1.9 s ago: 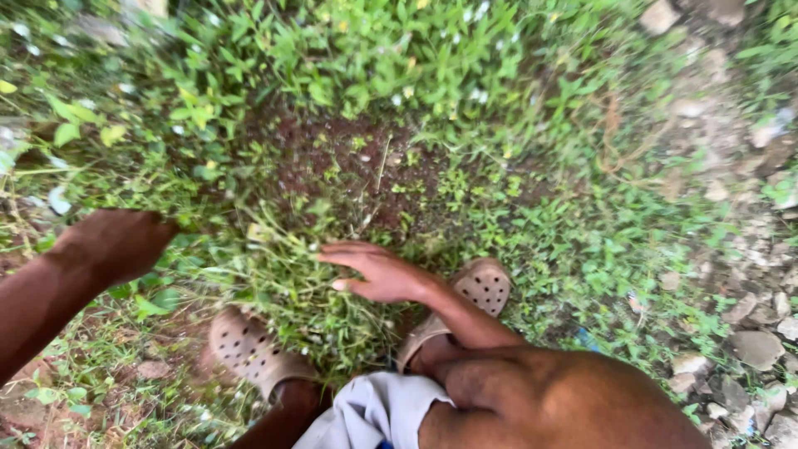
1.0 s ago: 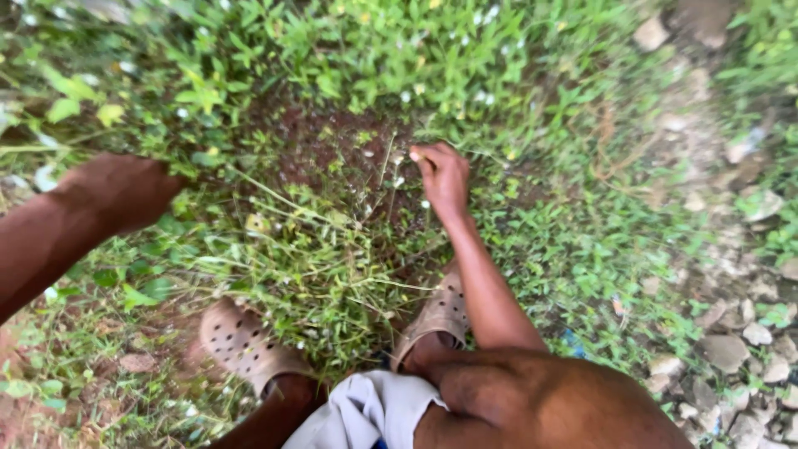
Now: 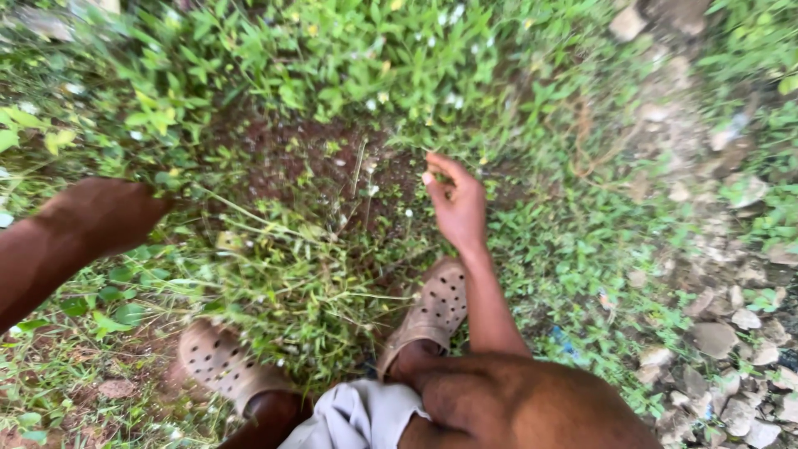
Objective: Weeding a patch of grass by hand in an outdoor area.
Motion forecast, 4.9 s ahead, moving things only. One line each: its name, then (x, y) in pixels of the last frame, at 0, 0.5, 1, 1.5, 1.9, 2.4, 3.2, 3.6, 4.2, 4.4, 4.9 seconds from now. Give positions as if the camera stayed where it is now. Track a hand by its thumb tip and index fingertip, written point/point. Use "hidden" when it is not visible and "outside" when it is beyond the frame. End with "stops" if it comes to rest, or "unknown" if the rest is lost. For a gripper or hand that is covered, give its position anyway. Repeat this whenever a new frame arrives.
leafy green weed sprig: hidden hidden (445, 121) (458, 149) (464, 190) hidden hidden hidden hidden hidden hidden
left hand: (153, 215)/(172, 204) (136, 228)/(151, 214) (134, 231)/(144, 225) (132, 238)/(139, 231) (136, 237)/(139, 233) (169, 211)/(192, 197) (289, 166)/(306, 167) (453, 138)/(470, 124) (448, 132)/(440, 128) (433, 134)/(427, 137) (429, 136)/(418, 134)
right hand: (424, 177)/(426, 157) (418, 122)/(422, 117) (444, 129)/(437, 111) (461, 132)/(462, 114) (467, 178)/(461, 155) (370, 233)/(359, 210) (606, 114)/(543, 53) (567, 42)/(548, 3) (541, 5)/outside (570, 18)/outside outside

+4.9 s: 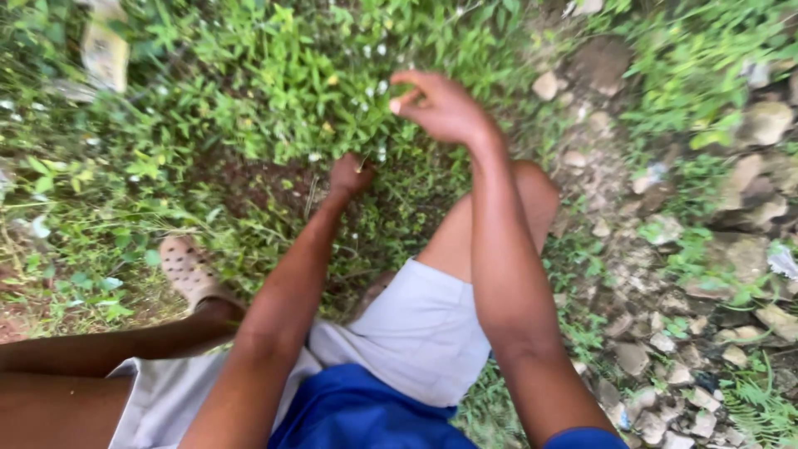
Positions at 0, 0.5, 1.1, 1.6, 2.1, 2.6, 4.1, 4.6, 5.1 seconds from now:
left hand: (373, 168)/(366, 165) (380, 172)/(370, 172) (374, 183)/(377, 186) (389, 168)/(383, 173) (304, 165)/(310, 172) (286, 158)/(296, 155) (389, 165)/(387, 175) (389, 179)/(376, 176) (381, 166)/(365, 179)
right hand: (393, 109)/(391, 82) (383, 110)/(381, 83) (385, 105)/(385, 81) (397, 108)/(396, 82) (396, 104)/(396, 80) (390, 102)/(387, 78) (371, 122)/(370, 96) (363, 134)/(363, 104) (368, 116)/(368, 90)

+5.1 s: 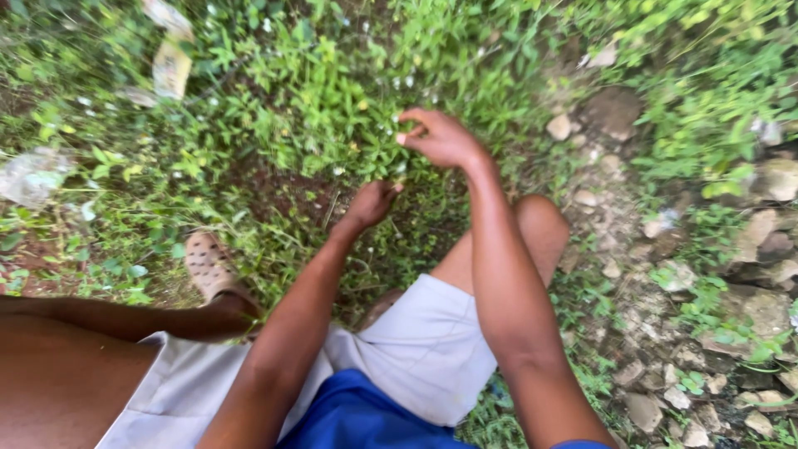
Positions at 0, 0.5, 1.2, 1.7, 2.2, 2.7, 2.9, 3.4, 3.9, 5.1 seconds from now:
left hand: (402, 189)/(387, 201) (410, 214)/(391, 190) (378, 182)/(382, 173) (379, 186)/(380, 179) (398, 203)/(407, 183) (400, 190)/(395, 182) (395, 185)/(389, 182) (393, 182)/(389, 180) (400, 188)/(400, 189) (426, 202)/(427, 201)

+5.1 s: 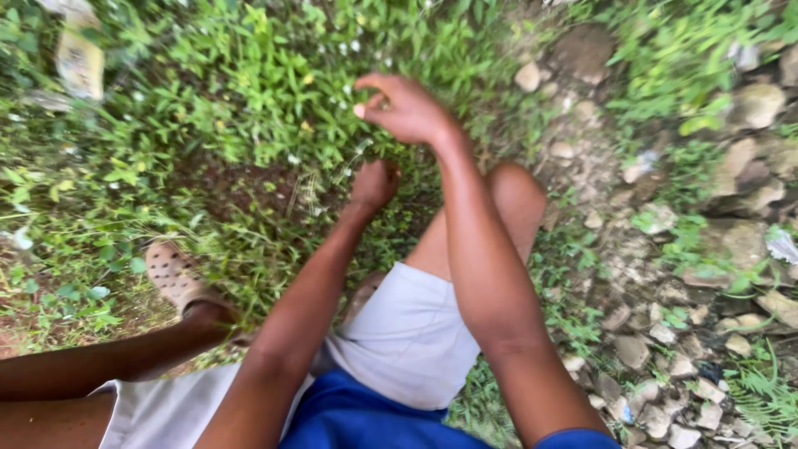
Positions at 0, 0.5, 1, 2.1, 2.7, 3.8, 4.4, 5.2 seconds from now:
left hand: (397, 174)/(399, 173) (401, 189)/(405, 181) (404, 198)/(393, 202) (364, 215)/(353, 207) (328, 228)/(333, 191) (403, 229)/(408, 210) (397, 213)/(400, 215) (399, 225)/(387, 193)
right hand: (356, 113)/(354, 84) (380, 116)/(381, 89) (387, 114)/(389, 87) (375, 112)/(377, 87) (379, 113)/(380, 87) (391, 119)/(394, 91) (393, 118)/(397, 91) (380, 117)/(381, 90)

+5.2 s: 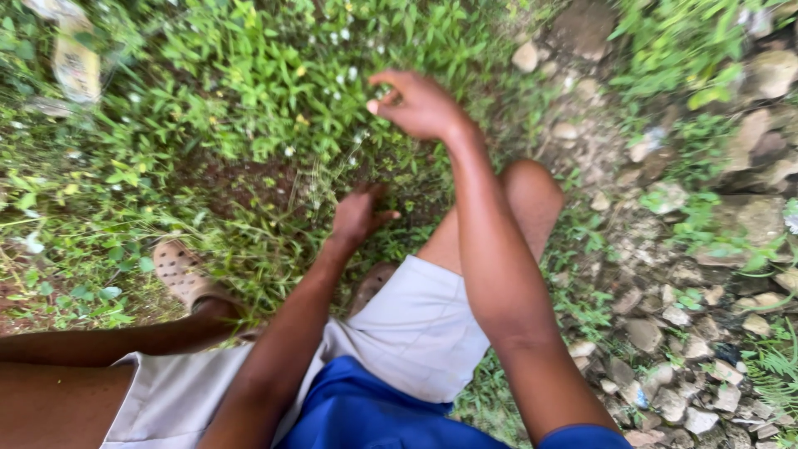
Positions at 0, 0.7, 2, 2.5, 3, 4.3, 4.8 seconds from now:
left hand: (397, 216)/(384, 184) (379, 206)/(383, 201) (328, 225)/(319, 214) (183, 237)/(181, 206) (45, 315)/(38, 204) (144, 245)/(133, 226) (129, 217)/(129, 204)
right hand: (369, 108)/(370, 81) (369, 110)/(370, 85) (333, 104)/(334, 78) (282, 153)/(272, 129) (299, 228)/(286, 215) (301, 113)/(300, 104) (269, 125)/(255, 121)

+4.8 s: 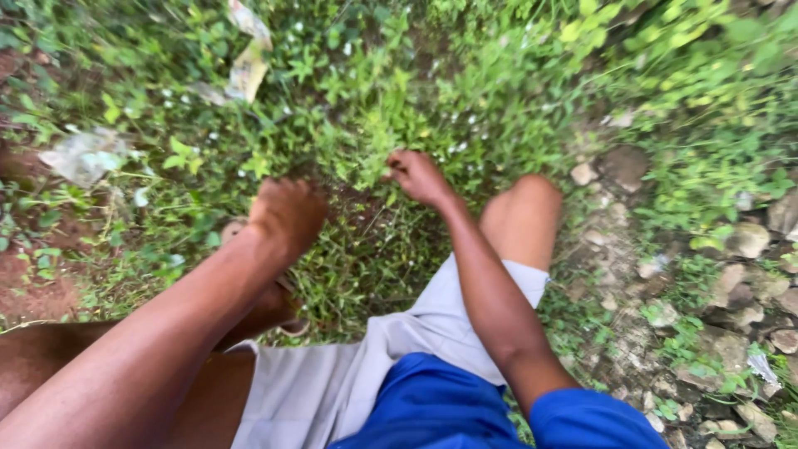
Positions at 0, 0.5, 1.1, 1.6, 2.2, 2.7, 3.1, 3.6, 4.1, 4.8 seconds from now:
left hand: (307, 214)/(304, 202) (328, 228)/(324, 215) (337, 238)/(331, 227) (323, 245)/(314, 233) (329, 244)/(323, 231) (335, 247)/(328, 232) (343, 242)/(337, 228) (327, 249)/(319, 235) (329, 250)/(321, 239) (334, 249)/(329, 234)
right hand: (398, 171)/(387, 165) (368, 254)/(362, 251) (389, 194)/(396, 177) (379, 191)/(381, 196) (381, 192)/(376, 198) (375, 244)/(375, 248) (393, 198)/(386, 184) (383, 201)/(381, 193) (378, 196)/(376, 190) (373, 200)/(370, 201)

